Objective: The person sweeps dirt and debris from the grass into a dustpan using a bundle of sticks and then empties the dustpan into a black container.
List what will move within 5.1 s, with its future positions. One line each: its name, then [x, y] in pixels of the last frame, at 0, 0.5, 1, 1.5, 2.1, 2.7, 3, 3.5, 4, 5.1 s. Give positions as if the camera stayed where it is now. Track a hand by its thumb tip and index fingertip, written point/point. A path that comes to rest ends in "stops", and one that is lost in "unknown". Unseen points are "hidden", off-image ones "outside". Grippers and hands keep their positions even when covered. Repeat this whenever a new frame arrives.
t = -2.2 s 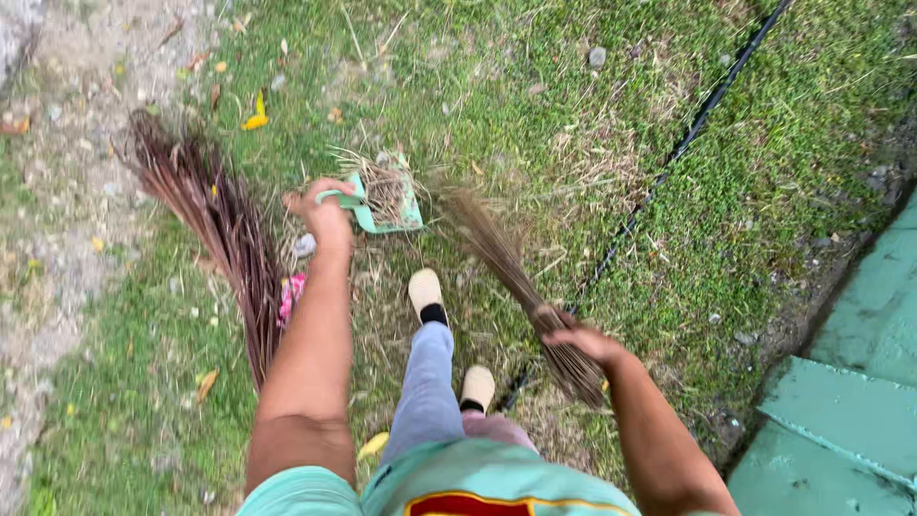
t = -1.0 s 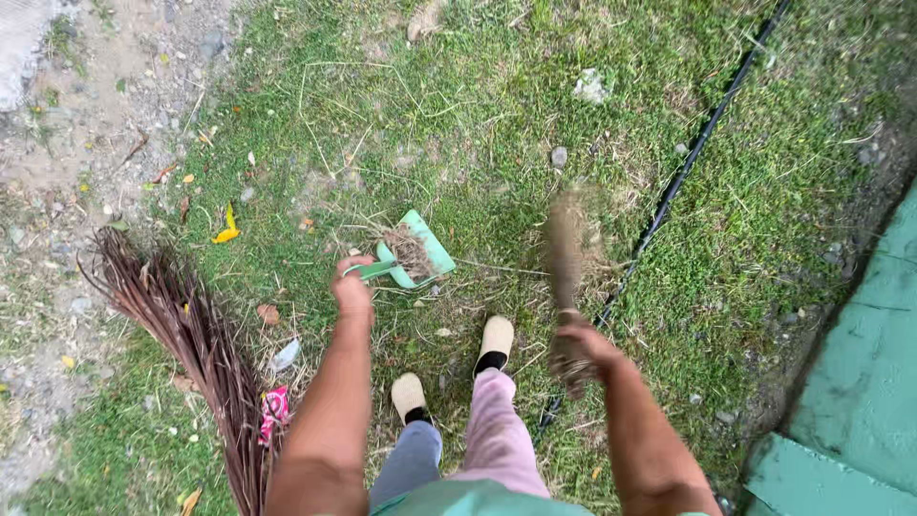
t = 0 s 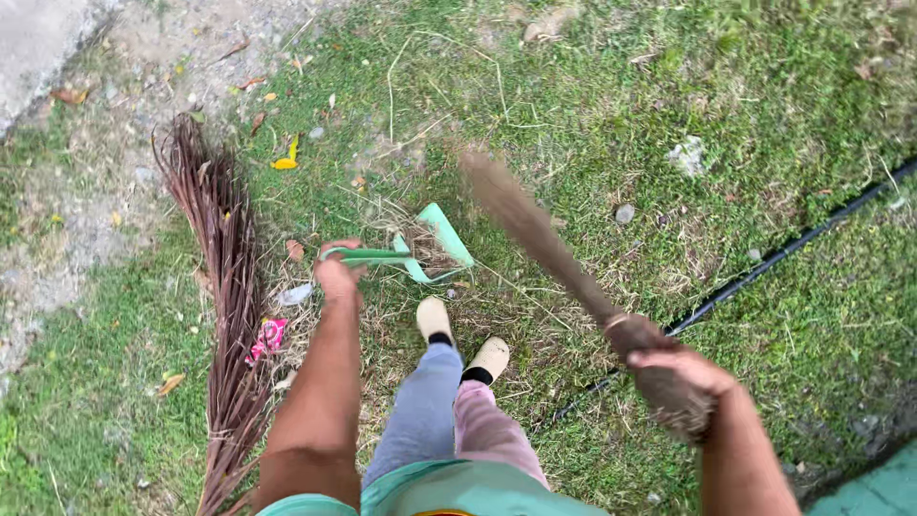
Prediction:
green long-handled dustpan: [423, 249] [364, 228] [350, 210] [350, 205] [344, 253] [368, 400] [383, 419] [378, 429] [363, 441] [320, 449]
brown stick-bundle broom: [580, 282] [473, 265] [500, 150] [503, 108] [511, 110] [457, 213] [457, 295] [521, 337] [452, 314] [340, 266]
clump of dry grass and leaves: [424, 244] [369, 221] [352, 205] [351, 201] [347, 248] [366, 396] [383, 414] [377, 427] [364, 437] [315, 445]
left hand: [336, 244]/[346, 245] [301, 225]/[308, 222] [290, 210]/[297, 207] [304, 218]/[307, 211] [311, 338]/[314, 331] [350, 472]/[353, 466] [364, 463]/[363, 457] [373, 458]/[367, 452] [344, 505]/[343, 500] [316, 501]/[314, 487]
right hand: [631, 359]/[635, 331] [514, 311]/[516, 278] [502, 195]/[518, 196] [541, 148]/[547, 121] [582, 106]/[592, 110] [523, 196]/[518, 185] [502, 313]/[517, 304] [567, 335]/[580, 350] [491, 330]/[519, 325] [374, 243]/[392, 229]

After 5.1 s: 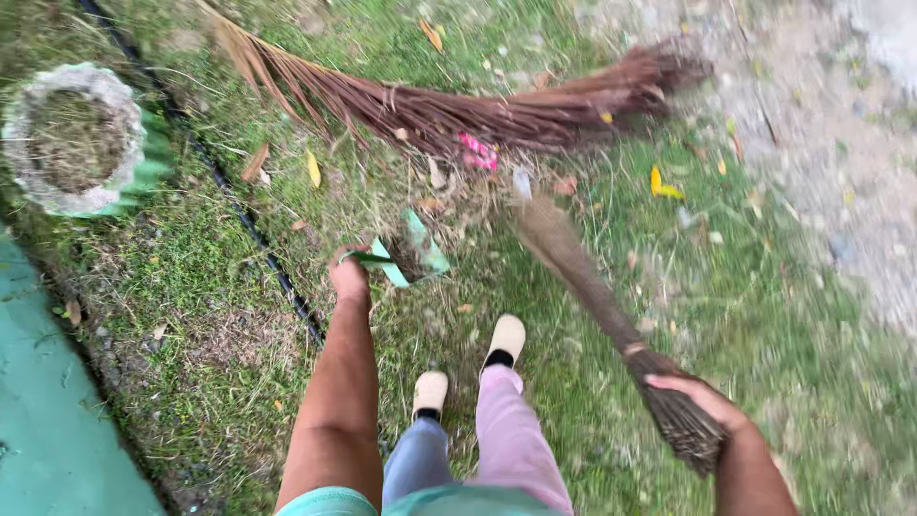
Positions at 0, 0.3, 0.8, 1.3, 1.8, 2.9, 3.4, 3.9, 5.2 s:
green long-handled dustpan: [401, 255] [408, 247] [404, 251] [390, 264] [375, 255] [404, 273] [457, 354] [635, 505] outside
brown stick-bundle broom: [609, 315] [615, 230] [602, 233] [532, 300] [488, 296] [472, 339] [494, 464] outside outside
clump of dry grass and leaves: [405, 249] [411, 241] [409, 242] [405, 232] [384, 227] [394, 253] [472, 337] [666, 504] outside
left hand: [351, 251]/[364, 248] [360, 245]/[372, 240] [366, 257]/[376, 257] [369, 257]/[379, 248] [358, 257]/[366, 253] [414, 284]/[408, 283] [457, 358]/[447, 355] [607, 475]/[596, 465] outside
right hand: [650, 379]/[645, 375] [616, 262]/[610, 279] [658, 278]/[651, 265] [588, 349]/[584, 319] [534, 351]/[533, 317] [518, 411]/[512, 359] outside/[516, 498] outside outside

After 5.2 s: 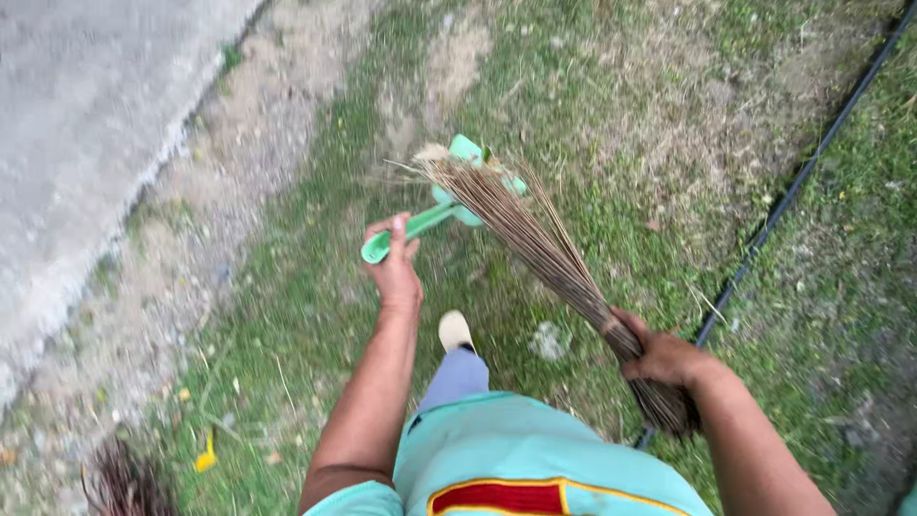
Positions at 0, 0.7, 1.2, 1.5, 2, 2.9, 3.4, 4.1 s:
green long-handled dustpan: [456, 201] outside outside outside outside outside outside outside
brown stick-bundle broom: [559, 272] [617, 67] outside outside outside outside outside outside
clump of dry grass and leaves: [461, 169] outside outside outside outside outside outside outside
left hand: [396, 222]/[394, 225] outside outside outside outside outside outside outside
right hand: [623, 377]/[612, 307] [648, 165]/[660, 120] [700, 47]/[710, 8] outside outside outside outside outside

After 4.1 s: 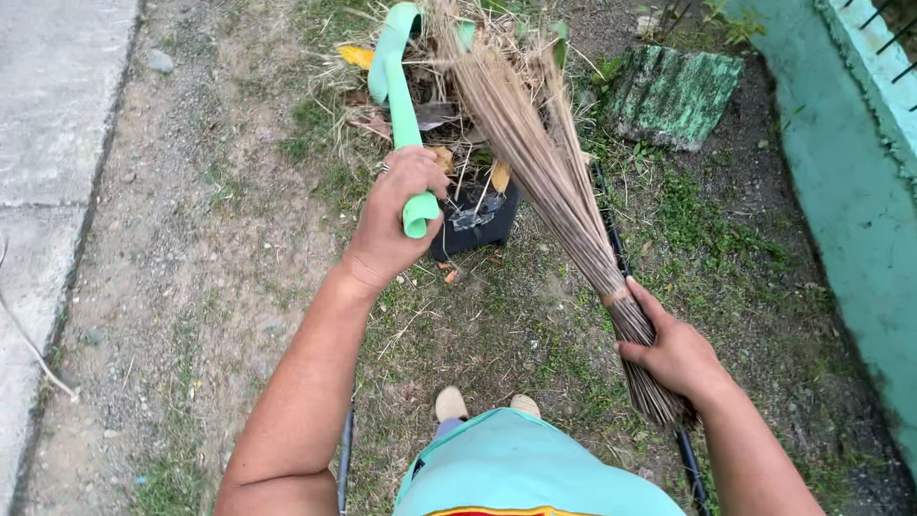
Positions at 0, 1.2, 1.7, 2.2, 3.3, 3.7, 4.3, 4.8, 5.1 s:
green long-handled dustpan: [401, 64] hidden hidden [510, 5] [293, 210] [229, 270] [341, 510] [366, 477] [320, 392]
brown stick-bundle broom: [566, 208] [591, 160] [634, 157] [637, 129] [776, 102] [662, 236] [474, 364] [433, 279] [407, 321]
clump of dry grass and leaves: [458, 50] hidden hidden [438, 126] stops
right hand: [616, 351]/[632, 277] [710, 290]/[696, 215] [775, 270]/[753, 206] [784, 225]/[758, 162] [800, 193]/[819, 167] [695, 283]/[698, 275] [494, 395]/[500, 397] [459, 301]/[463, 299] [448, 315]/[446, 310]

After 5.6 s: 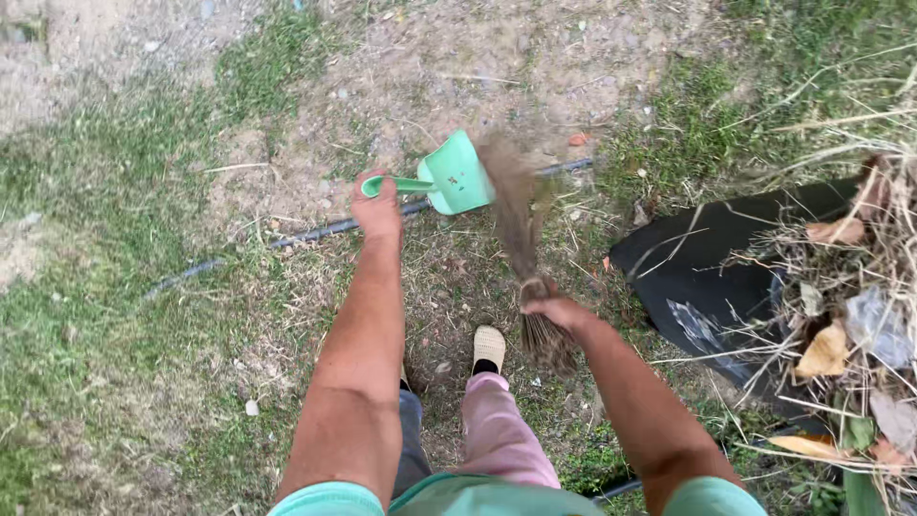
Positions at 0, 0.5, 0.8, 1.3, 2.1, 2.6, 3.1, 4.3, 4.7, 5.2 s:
green long-handled dustpan: [444, 178] [348, 205] [303, 230] [283, 225] [278, 232] [308, 190] [373, 138] [371, 141] [366, 140] [371, 148]
brown stick-bundle broom: [523, 251] [516, 253] [470, 311] [393, 326] [434, 292] [472, 252] [559, 239] [504, 223] [528, 136] [615, 215]
left hand: [390, 179]/[382, 173] [275, 218]/[269, 215] [274, 230]/[267, 226] [301, 241]/[292, 234] [307, 251]/[297, 246] [291, 169]/[282, 166] [358, 136]/[350, 131] [356, 141]/[348, 139] [356, 143]/[350, 138] [357, 150]/[349, 146]
right hand: [529, 311]/[545, 285] [508, 312]/[522, 296] [494, 383]/[500, 356] [420, 400]/[427, 388] [440, 347]/[449, 356] [490, 329]/[509, 300] [568, 301]/[580, 290] [545, 287]/[553, 260] [532, 195]/[554, 173] [604, 263]/[612, 248]

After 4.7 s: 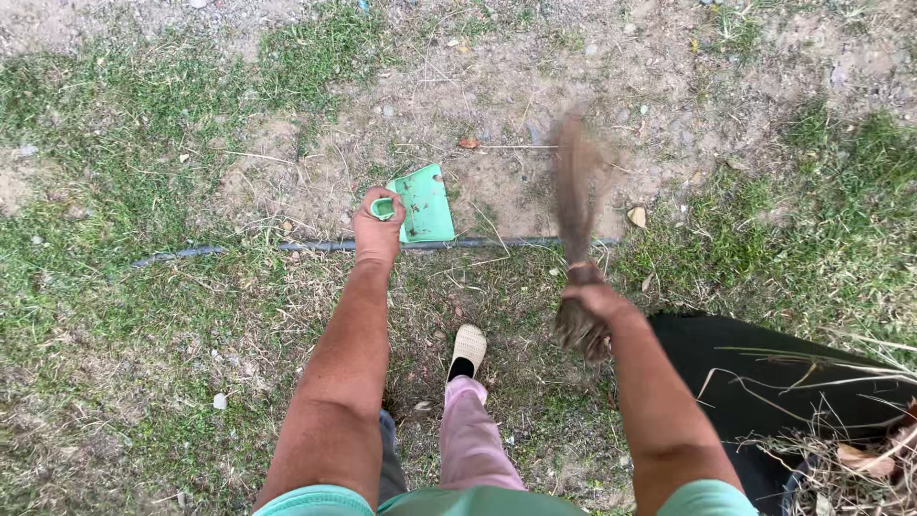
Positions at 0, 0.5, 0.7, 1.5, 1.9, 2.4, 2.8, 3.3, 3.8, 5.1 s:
green long-handled dustpan: [414, 205] [418, 215] [415, 211] [354, 226] [186, 301] [134, 353] [134, 356] [151, 364] [151, 386] [86, 371]
brown stick-bundle broom: [576, 236] [641, 336] [606, 320] [489, 347] [467, 286] [335, 302] [275, 385] [383, 408] [439, 442] [284, 345]
left hand: [404, 204]/[399, 200] [403, 213]/[397, 209] [405, 216]/[398, 211] [318, 226]/[312, 223] [89, 343]/[69, 346] [112, 375]/[96, 378] [125, 370]/[110, 369] [154, 380]/[139, 377] [162, 418]/[146, 415] [74, 398]/[58, 399]
right hand: [567, 300]/[591, 277] [620, 385]/[629, 364] [604, 384]/[612, 362] [525, 433]/[534, 398] [465, 337]/[474, 339] [353, 359]/[373, 319] [319, 438]/[338, 384] [391, 448]/[401, 458] [449, 509]/[466, 485] [279, 398]/[319, 383]

